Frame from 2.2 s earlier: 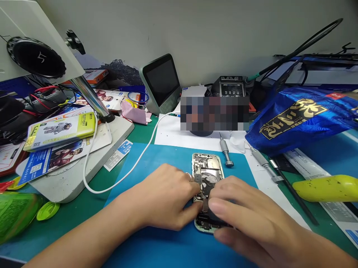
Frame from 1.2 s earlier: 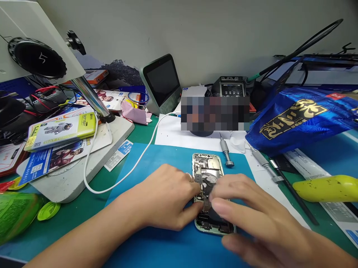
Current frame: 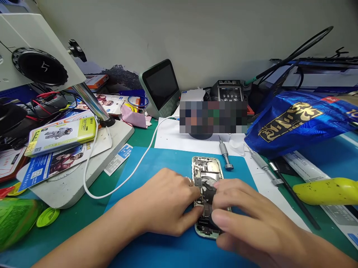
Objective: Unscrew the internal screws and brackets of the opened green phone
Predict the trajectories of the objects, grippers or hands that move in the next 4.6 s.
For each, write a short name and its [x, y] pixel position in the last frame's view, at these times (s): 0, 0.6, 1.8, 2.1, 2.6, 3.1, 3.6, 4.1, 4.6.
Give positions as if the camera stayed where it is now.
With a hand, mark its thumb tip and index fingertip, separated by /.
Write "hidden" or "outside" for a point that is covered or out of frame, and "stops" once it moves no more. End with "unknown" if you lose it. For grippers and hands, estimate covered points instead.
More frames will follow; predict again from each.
gray precision screwdriver: [218, 219] [217, 220] [217, 220] [220, 219] [221, 221] [219, 222] [217, 221] [225, 196] [228, 199]
left hand: [199, 208]/[184, 208] [197, 209]/[182, 209] [197, 208]/[183, 208] [196, 207]/[184, 207] [196, 208]/[183, 208] [197, 210]/[182, 208] [197, 209]/[183, 208] [196, 204]/[185, 206] [191, 200]/[180, 205]
right hand: [228, 225]/[215, 221] [229, 223]/[210, 212] [228, 227]/[208, 214] [227, 223]/[207, 212] [226, 228]/[208, 213] [222, 227]/[204, 215] [223, 224]/[207, 214] [223, 204]/[222, 168] [224, 204]/[224, 172]

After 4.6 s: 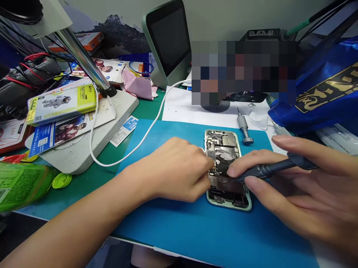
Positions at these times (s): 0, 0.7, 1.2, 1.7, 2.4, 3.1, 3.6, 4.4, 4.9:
gray precision screwdriver: [268, 170] [259, 167] hidden hidden [268, 112] [259, 118] stops
gray precision screwdriver: [243, 127] [243, 127] [243, 127] [243, 127] [243, 127] [244, 123] [277, 168] [279, 146] [234, 152]
left hand: [205, 172]/[193, 177] [202, 170]/[192, 174] [183, 129]/[177, 137] [174, 111]/[173, 121] [187, 121]/[182, 129] [187, 122]/[182, 130] [258, 187]/[241, 159] [251, 166]/[248, 165] [176, 102]/[176, 124]
right hand: [249, 177]/[267, 137] [239, 175]/[251, 140] unknown

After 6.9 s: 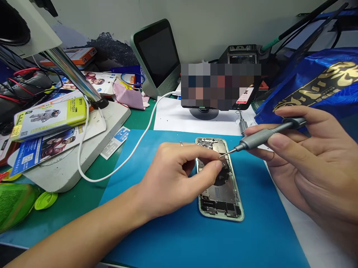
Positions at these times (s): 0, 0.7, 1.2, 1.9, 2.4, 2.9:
gray precision screwdriver: [264, 136] [264, 138] [268, 138] [270, 141] stops
left hand: [218, 162]/[224, 168] [216, 163]/[224, 168] [215, 165]/[223, 168] [214, 167]/[221, 170] [213, 166]/[220, 169] [203, 165]/[216, 163]
right hand: [265, 130]/[276, 113] [264, 135]/[277, 113] [266, 138]/[282, 114] [263, 142]/[281, 112] [267, 143]/[284, 111] [267, 141]/[282, 110]

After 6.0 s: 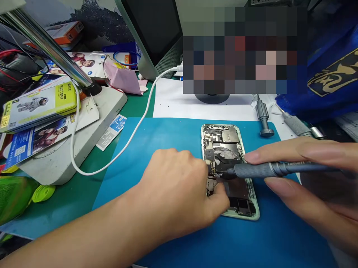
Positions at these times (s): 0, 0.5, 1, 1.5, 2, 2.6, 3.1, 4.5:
gray precision screwdriver: hidden hidden [288, 150] [319, 132] [324, 131] [325, 126] [322, 127] [307, 132]
left hand: [219, 181]/[190, 191] [215, 176]/[198, 195] [218, 170]/[193, 181] [233, 161]/[231, 172] [227, 161]/[225, 176] [229, 155]/[226, 173] [231, 156]/[229, 177] [227, 163]/[231, 172]

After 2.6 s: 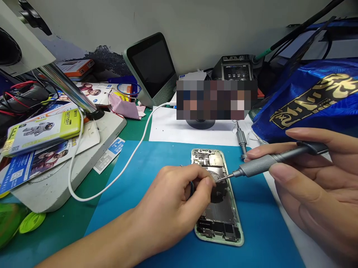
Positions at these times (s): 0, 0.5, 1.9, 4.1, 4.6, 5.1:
gray precision screwdriver: [271, 160] [269, 161] [262, 164] [241, 202] [223, 202] [217, 205]
left hand: [210, 180]/[209, 197] [212, 181]/[212, 200] [210, 188]/[213, 196] unknown
right hand: [273, 164]/[285, 133] [265, 164]/[278, 134] [261, 165]/[275, 130] [239, 211]/[230, 195] [237, 208]/[225, 187] [230, 219]/[229, 197]

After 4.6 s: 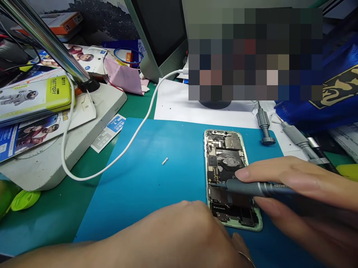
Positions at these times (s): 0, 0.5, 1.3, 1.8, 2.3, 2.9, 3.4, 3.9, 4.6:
gray precision screwdriver: [255, 189] [249, 192] [236, 182] [262, 181] [260, 190] [273, 195] [273, 192] [293, 174] [264, 169]
right hand: [263, 195]/[281, 171] [263, 208]/[278, 185] [249, 191]/[212, 166] [246, 207]/[208, 186] [246, 220]/[212, 202] [253, 226]/[226, 211] unknown

